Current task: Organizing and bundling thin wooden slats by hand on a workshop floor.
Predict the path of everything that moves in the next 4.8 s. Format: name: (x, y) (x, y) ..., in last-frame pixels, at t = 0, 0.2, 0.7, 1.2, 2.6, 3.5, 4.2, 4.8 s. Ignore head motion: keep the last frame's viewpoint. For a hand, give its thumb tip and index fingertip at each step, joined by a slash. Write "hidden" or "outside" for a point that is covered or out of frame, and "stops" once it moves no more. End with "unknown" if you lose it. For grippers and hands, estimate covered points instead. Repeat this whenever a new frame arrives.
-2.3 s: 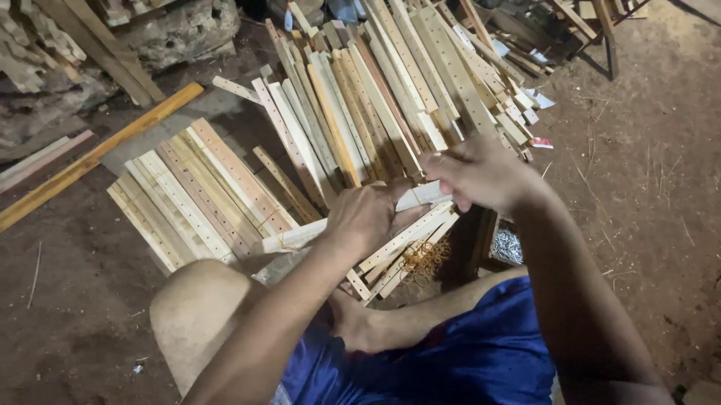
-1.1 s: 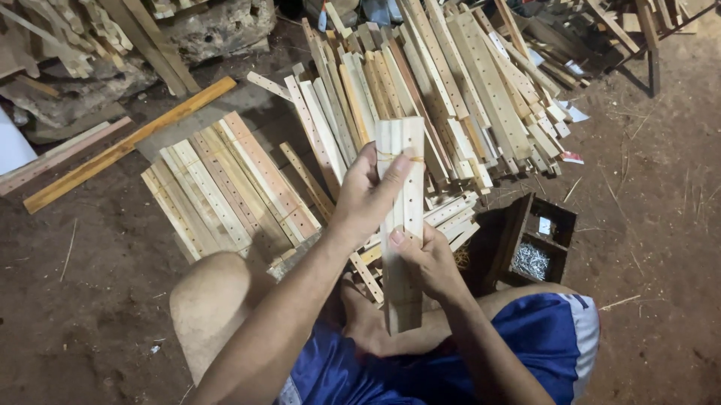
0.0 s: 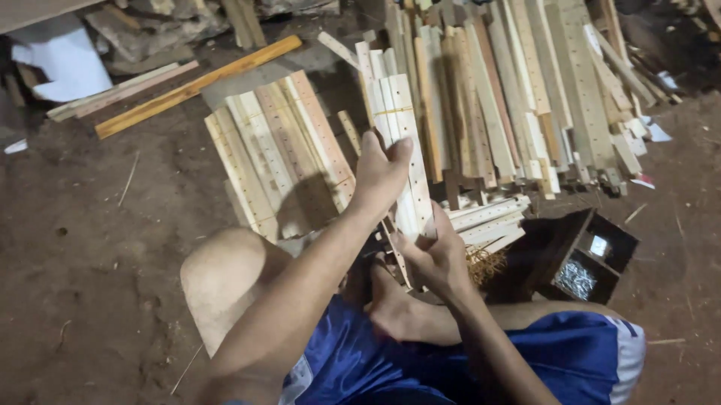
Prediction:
pale bundle of drilled wooden slats: (406, 163) (374, 151) (236, 165) (242, 169) (242, 174) (226, 194) (233, 182) (234, 180)
left hand: (412, 140)/(388, 141) (372, 158)/(360, 152) (223, 159)/(219, 158) (243, 159)/(231, 156) (253, 158)/(237, 173) (233, 174)/(219, 175) (222, 159)/(214, 157) (245, 156)/(228, 162)
right hand: (383, 234)/(415, 203) (358, 221)/(393, 189) (275, 232)/(275, 201) (282, 209)/(266, 199) (278, 224)/(269, 197) (243, 213)/(266, 193) (273, 193)/(263, 180) (318, 169)/(337, 153)

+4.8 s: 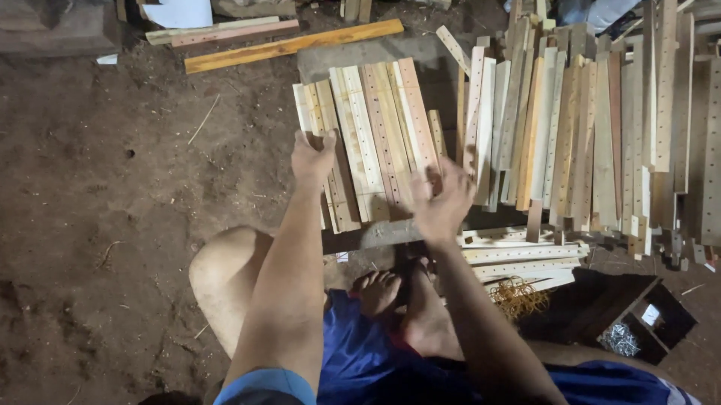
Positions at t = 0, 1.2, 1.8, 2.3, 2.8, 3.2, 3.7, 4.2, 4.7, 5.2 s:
pale bundle of drilled wooden slats: (311, 155) (339, 158) stops
yellowish bundle of drilled wooden slats: hidden hidden hidden outside outside (709, 199) (686, 198) (685, 215) (669, 213) (555, 148)
left hand: (331, 135)/(308, 135) (498, 155)/(480, 155) (645, 196)/(618, 197) outside/(709, 217) outside outside/(716, 194) outside/(696, 183) outside/(690, 201) (704, 204)/(661, 207) (592, 117)/(570, 127)
right hand: (412, 174)/(436, 162) (501, 188)/(519, 166) (675, 275)/(670, 271) outside (692, 311)/(669, 305) outside outside outside/(706, 312) (593, 304)/(582, 296) (548, 246)/(532, 236)

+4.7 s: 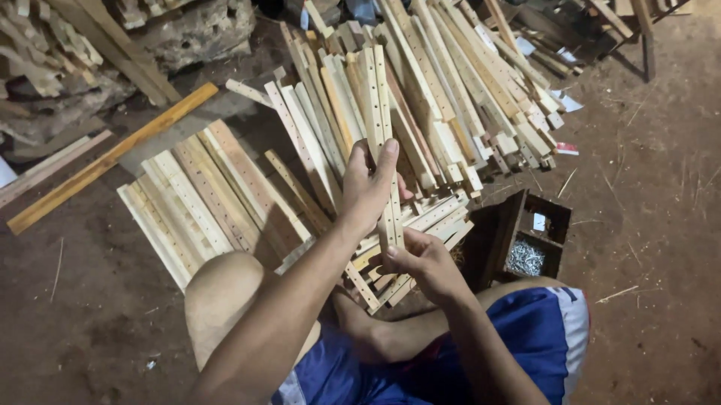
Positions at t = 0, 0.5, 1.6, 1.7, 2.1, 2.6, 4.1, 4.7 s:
yellowish bundle of drilled wooden slats: (384, 158) (287, 153) (276, 146) (301, 147) (335, 142) (228, 147) (247, 152) (230, 147)
wide white drilled wooden slat: hidden hidden (340, 75) (384, 69) (428, 72) (443, 92) stops
left hand: (389, 142)/(387, 154) (284, 123)/(293, 132) (246, 114)/(276, 130) (274, 116)/(310, 140) (313, 104)/(344, 137) (187, 116)/(230, 129) (245, 122)/(239, 123) (222, 119)/(225, 124)
right hand: (381, 251)/(379, 248) (350, 222)/(347, 218) (364, 142)/(368, 144) (402, 125)/(405, 130) (444, 124)/(453, 116) (328, 217)/(335, 221) (329, 212)/(337, 212) (343, 247)/(350, 258)

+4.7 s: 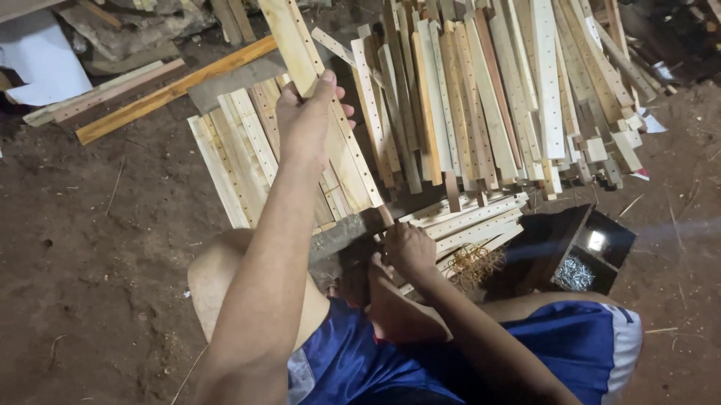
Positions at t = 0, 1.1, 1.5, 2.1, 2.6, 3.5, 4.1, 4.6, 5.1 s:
yellowish bundle of drilled wooden slats: (323, 107) (488, 162) (495, 174) (500, 194) (501, 184) (515, 192) (490, 214) (470, 210) (523, 183)
left hand: (326, 75)/(322, 80) (506, 149)/(485, 149) (536, 166)/(509, 157) (535, 170)/(532, 160) (542, 182)/(520, 173) (517, 228)/(517, 190) (537, 223)/(536, 216) (537, 184)/(525, 162) (532, 211)/(537, 184)
right hand: (394, 232)/(397, 244) (467, 221)/(466, 218) (475, 240)/(469, 225) (477, 255)/(489, 264) (522, 215)/(521, 218) (604, 119)/(603, 124) (583, 146)/(570, 162) (542, 204)/(520, 201) (672, 118)/(615, 148)

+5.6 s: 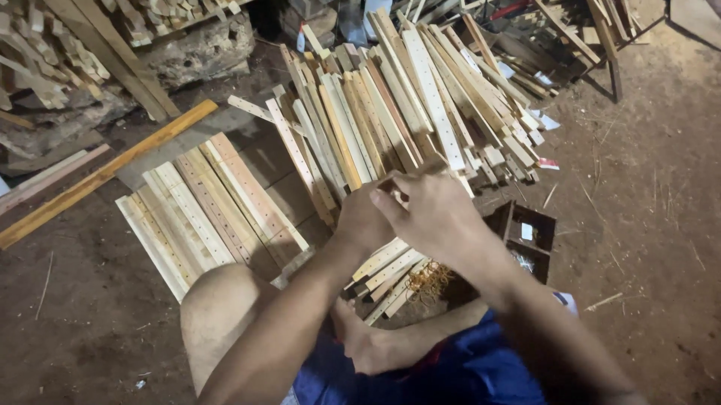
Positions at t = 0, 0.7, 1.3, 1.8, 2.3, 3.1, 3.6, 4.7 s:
yellowish bundle of drilled wooden slats: (383, 208) (356, 200) (370, 213) (403, 250) (406, 254) (408, 220) (406, 221) (426, 225)
left hand: (409, 207)/(402, 193) (352, 131)/(341, 128) (396, 176)/(368, 115) (427, 204)/(426, 217) (426, 203)/(428, 214) (424, 173)/(423, 195) (438, 177)/(431, 197) (454, 248)/(443, 207)
right hand: (382, 191)/(400, 181) (377, 252)/(383, 266) (434, 247)/(431, 241) (446, 164)/(437, 148) (448, 154)/(420, 156) (419, 271)/(430, 273) (447, 243)/(448, 247) (487, 185)/(468, 178)

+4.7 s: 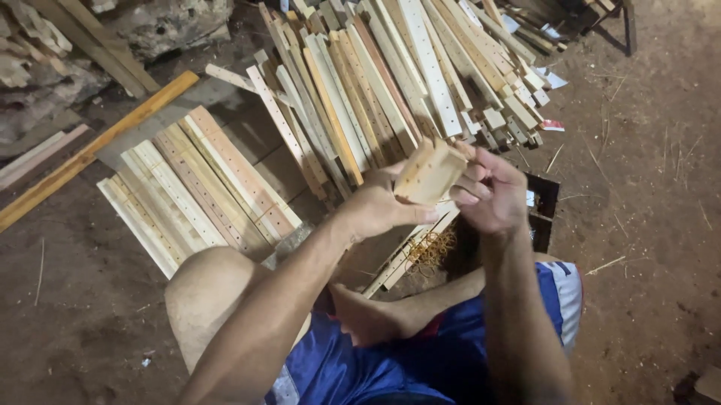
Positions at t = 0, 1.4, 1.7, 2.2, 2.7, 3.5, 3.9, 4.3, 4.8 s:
yellowish bundle of drilled wooden slats: (415, 197) (362, 204) (364, 190) (371, 191) (360, 207) (340, 179) (337, 179) (301, 159) (208, 186)
left hand: (444, 220)/(433, 177) (410, 201)/(405, 180) (404, 166)/(399, 174) (367, 121)/(375, 143) (349, 115)/(318, 73) (295, 87)/(272, 73) (303, 79)/(283, 66) (252, 103)/(240, 99) (244, 179)/(207, 188)
right hand: (478, 150)/(457, 144) (433, 135)/(439, 167) (362, 185)/(378, 155) (371, 231)/(369, 203) (344, 254)/(356, 261) (452, 232)/(408, 211) (408, 233)/(376, 223) (321, 235)/(335, 196) (227, 248)/(252, 207)

